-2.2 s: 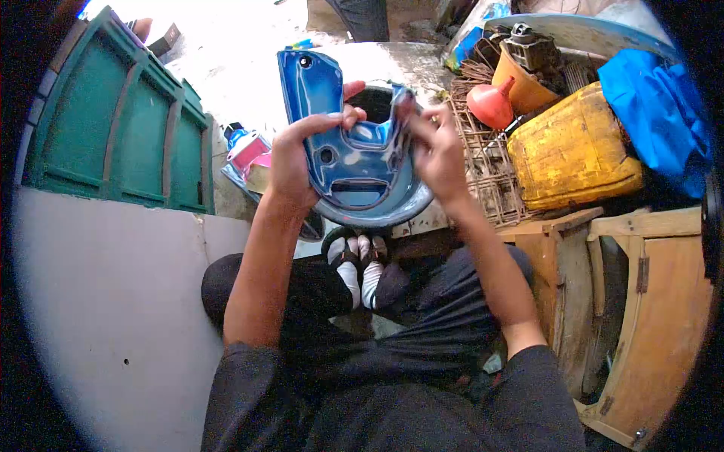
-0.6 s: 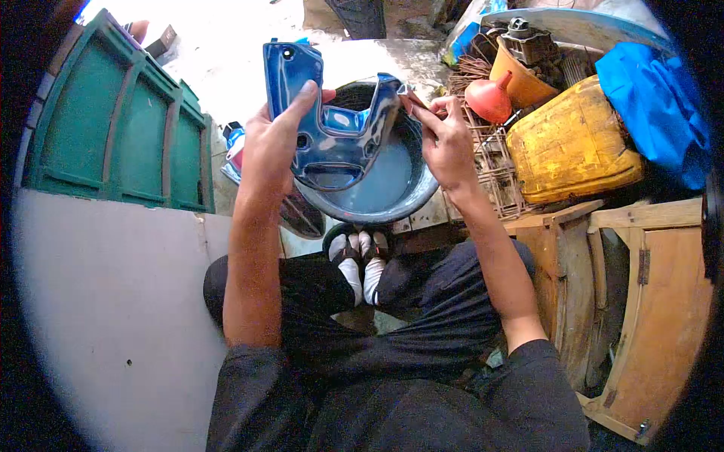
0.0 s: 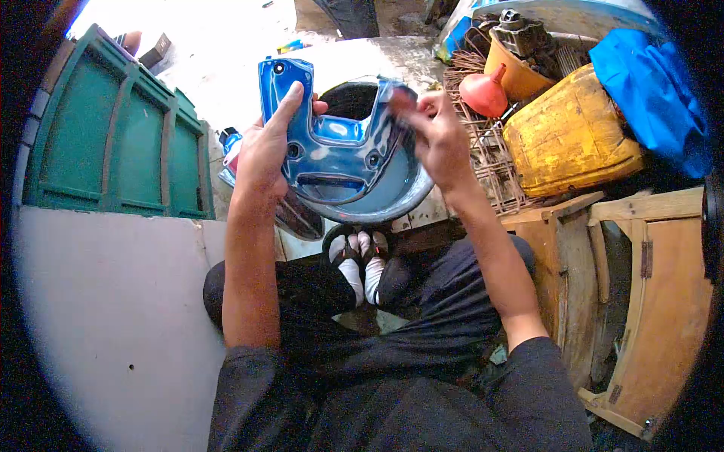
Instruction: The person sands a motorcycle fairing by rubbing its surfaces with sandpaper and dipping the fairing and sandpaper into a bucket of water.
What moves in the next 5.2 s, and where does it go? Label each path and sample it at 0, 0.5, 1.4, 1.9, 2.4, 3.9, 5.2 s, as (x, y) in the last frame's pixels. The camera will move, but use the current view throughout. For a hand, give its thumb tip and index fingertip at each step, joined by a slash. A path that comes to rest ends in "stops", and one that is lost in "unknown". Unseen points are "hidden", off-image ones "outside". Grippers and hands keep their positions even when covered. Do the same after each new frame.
blue motorcycle fairing: (333, 154) (331, 149) (332, 147) (334, 135) (339, 138) (338, 141) (340, 148)
folded reddish sandpaper: (400, 103) (406, 97) (401, 98) (410, 91) (399, 100) (398, 95) (386, 104)
left hand: (301, 85)/(312, 98) (296, 85)/(308, 95) (292, 86)/(308, 93) (285, 88)/(305, 92) (292, 94)/(308, 96) (294, 94)/(307, 99) (299, 95)/(310, 101)
right hand: (420, 131)/(394, 109) (423, 121)/(400, 97) (417, 121)/(403, 98) (423, 119)/(403, 94) (420, 124)/(394, 107) (417, 124)/(391, 110) (408, 135)/(381, 114)

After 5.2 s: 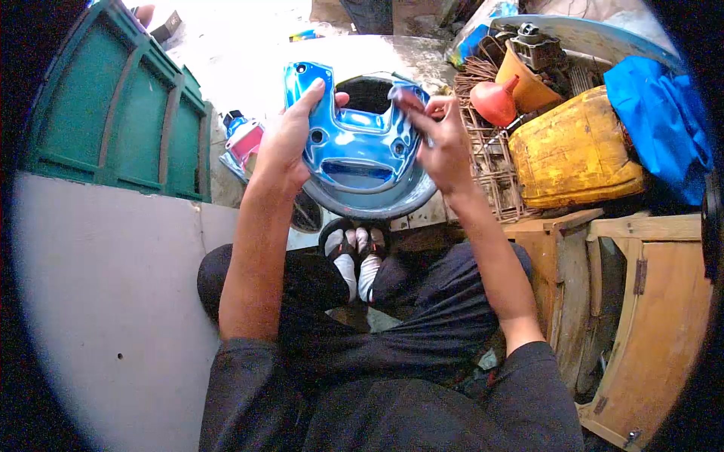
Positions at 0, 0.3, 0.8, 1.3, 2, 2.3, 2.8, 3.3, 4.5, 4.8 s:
folded reddish sandpaper: (406, 102) (400, 107) (404, 103) (403, 105) (423, 97) (410, 111) (401, 115) (401, 113) (405, 101) (406, 96)
right hand: (424, 135)/(401, 111) (421, 140)/(396, 117) (424, 139)/(412, 111) (418, 139)/(401, 109) (427, 127)/(416, 102) (422, 133)/(405, 111) (422, 133)/(399, 117) (427, 129)/(409, 115) (426, 125)/(408, 103) (420, 129)/(399, 108)

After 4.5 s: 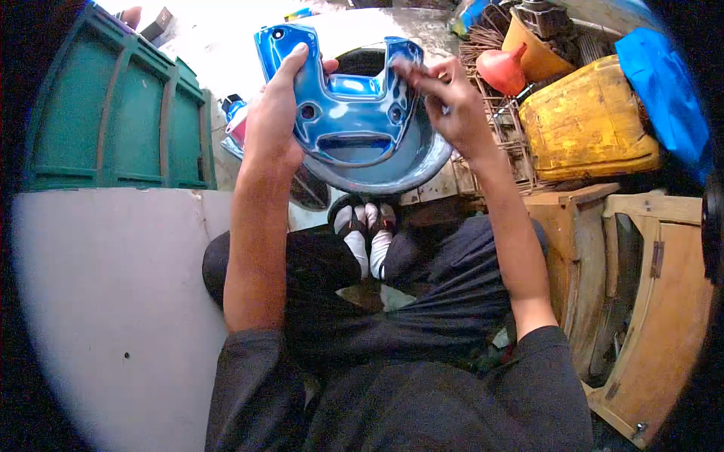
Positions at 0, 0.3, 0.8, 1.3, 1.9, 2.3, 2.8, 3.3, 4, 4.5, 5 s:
blue motorcycle fairing: (351, 111) (347, 109) (349, 112) (349, 110) (347, 108) (351, 106) (346, 101) (351, 102) (342, 102) (389, 105) (383, 117)
folded reddish sandpaper: (405, 69) (407, 63) (390, 81) (394, 73) (393, 79) (417, 64) (414, 70) (431, 55) (385, 101) (421, 51) (405, 65)
left hand: (303, 48)/(320, 58) (296, 48)/(320, 58) (304, 51)/(323, 61) (307, 52)/(321, 62) (298, 49)/(316, 58) (294, 47)/(310, 55) (288, 48)/(308, 54) (285, 44)/(306, 49) (290, 45)/(315, 54) (369, 75)/(381, 60) (362, 96)/(377, 81)
right hand: (430, 93)/(408, 71) (424, 97)/(399, 76) (423, 106)/(398, 81) (417, 110)/(386, 76) (420, 104)/(392, 76) (431, 96)/(408, 72) (441, 95)/(416, 68) (440, 90)/(422, 55) (406, 122)/(380, 88) (422, 68)/(418, 50) (416, 74)/(408, 59)

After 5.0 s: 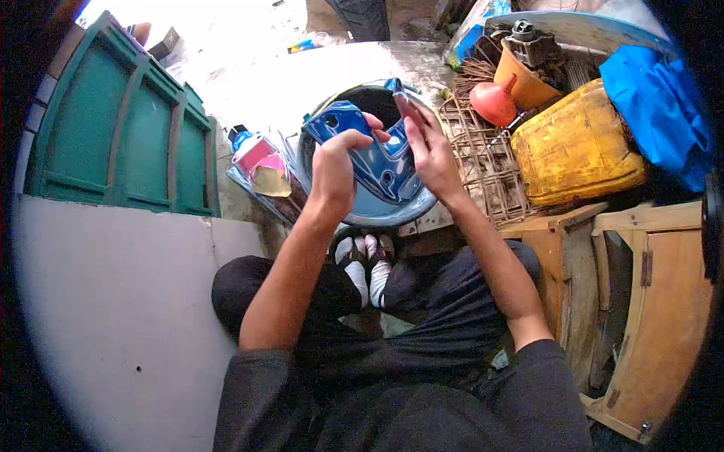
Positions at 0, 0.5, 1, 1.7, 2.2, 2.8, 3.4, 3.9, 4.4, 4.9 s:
blue motorcycle fairing: (385, 156) (386, 162) (391, 133) (445, 136) (400, 113) (377, 111) (380, 107) (371, 118) stops
folded reddish sandpaper: (404, 106) (405, 107) (442, 99) (485, 84) (424, 102) (383, 122) (386, 120) (380, 121) (390, 113) (390, 108)
left hand: (366, 138)/(380, 124) (374, 145)/(389, 132) (354, 122)/(368, 96) (393, 138)/(394, 150) (366, 116)/(375, 130) (360, 115)/(368, 130) (314, 108)/(371, 120) (313, 108)/(371, 135) (331, 106)/(374, 154) (327, 102)/(374, 141)
right hand: (414, 115)/(407, 100) (417, 116)/(410, 98) (447, 99)/(434, 89) (481, 87)/(480, 67) (440, 97)/(420, 93) (392, 154)/(381, 129) (387, 156)/(372, 134) (384, 152)/(371, 130) (391, 142)/(380, 120) (391, 143)/(379, 121)

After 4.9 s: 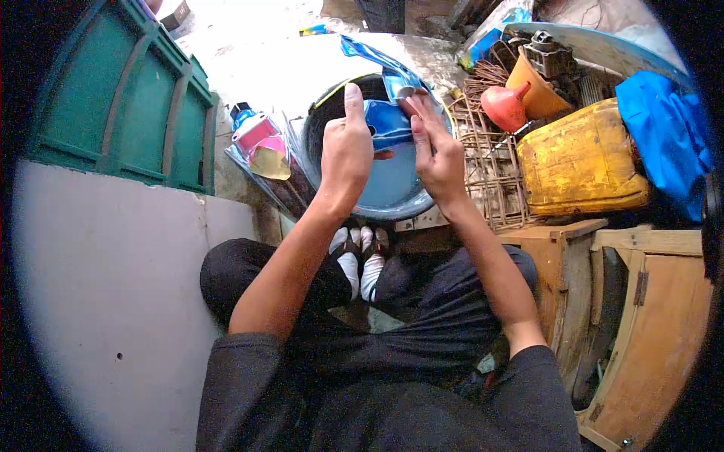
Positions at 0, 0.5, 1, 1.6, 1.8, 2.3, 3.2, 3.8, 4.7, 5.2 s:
blue motorcycle fairing: (395, 104) (405, 105) (403, 104) (410, 109) (400, 114) (402, 107) (389, 110) (388, 112) (397, 112) (403, 97)
folded reddish sandpaper: (409, 98) (392, 120) (399, 113) (391, 121) (411, 103) (382, 129) (400, 108) (395, 108) (416, 104) (394, 120)
left hand: (346, 83)/(389, 130) (366, 89)/(390, 139) (370, 89)/(389, 138) (356, 86)/(386, 125) (355, 86)/(390, 126) (340, 86)/(380, 110) (334, 85)/(374, 109) (337, 86)/(369, 134) (356, 90)/(383, 136) (359, 96)/(380, 141)
right hand: (406, 134)/(396, 110) (409, 138)/(397, 116) (412, 133)/(401, 111) (396, 147)/(386, 124) (407, 130)/(400, 105) (395, 152)/(381, 133) (397, 149)/(383, 128) (400, 144)/(388, 120) (416, 125)/(406, 105) (404, 144)/(390, 124)

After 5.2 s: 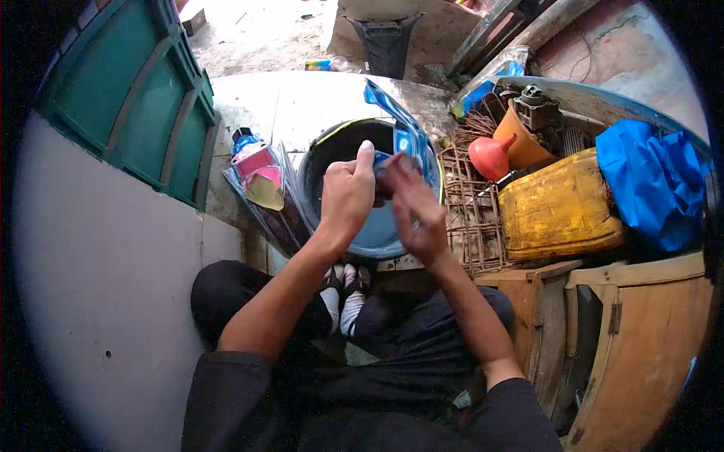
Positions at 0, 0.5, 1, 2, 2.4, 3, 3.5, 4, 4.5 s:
blue motorcycle fairing: (404, 147) (407, 149) (401, 152) (392, 145) (389, 145) (398, 157) (401, 161) (409, 161) (414, 164)
folded reddish sandpaper: (394, 167) (394, 167) (417, 150) (384, 167) (392, 155) (414, 148) (412, 149) (415, 145) (420, 148)
left hand: (366, 142)/(379, 184) (368, 144)/(379, 188) (368, 141)/(376, 187) (329, 126)/(376, 168) (335, 126)/(372, 176) (360, 130)/(371, 188) (388, 147)/(374, 191) (398, 159)/(381, 192) (402, 161)/(382, 192)
right hand: (400, 190)/(389, 170) (412, 181)/(402, 165) (417, 174)/(409, 160) (398, 188)/(388, 165) (395, 191)/(384, 169) (414, 169)/(405, 149) (416, 166)/(406, 146) (419, 167)/(409, 148) (425, 163)/(418, 146)

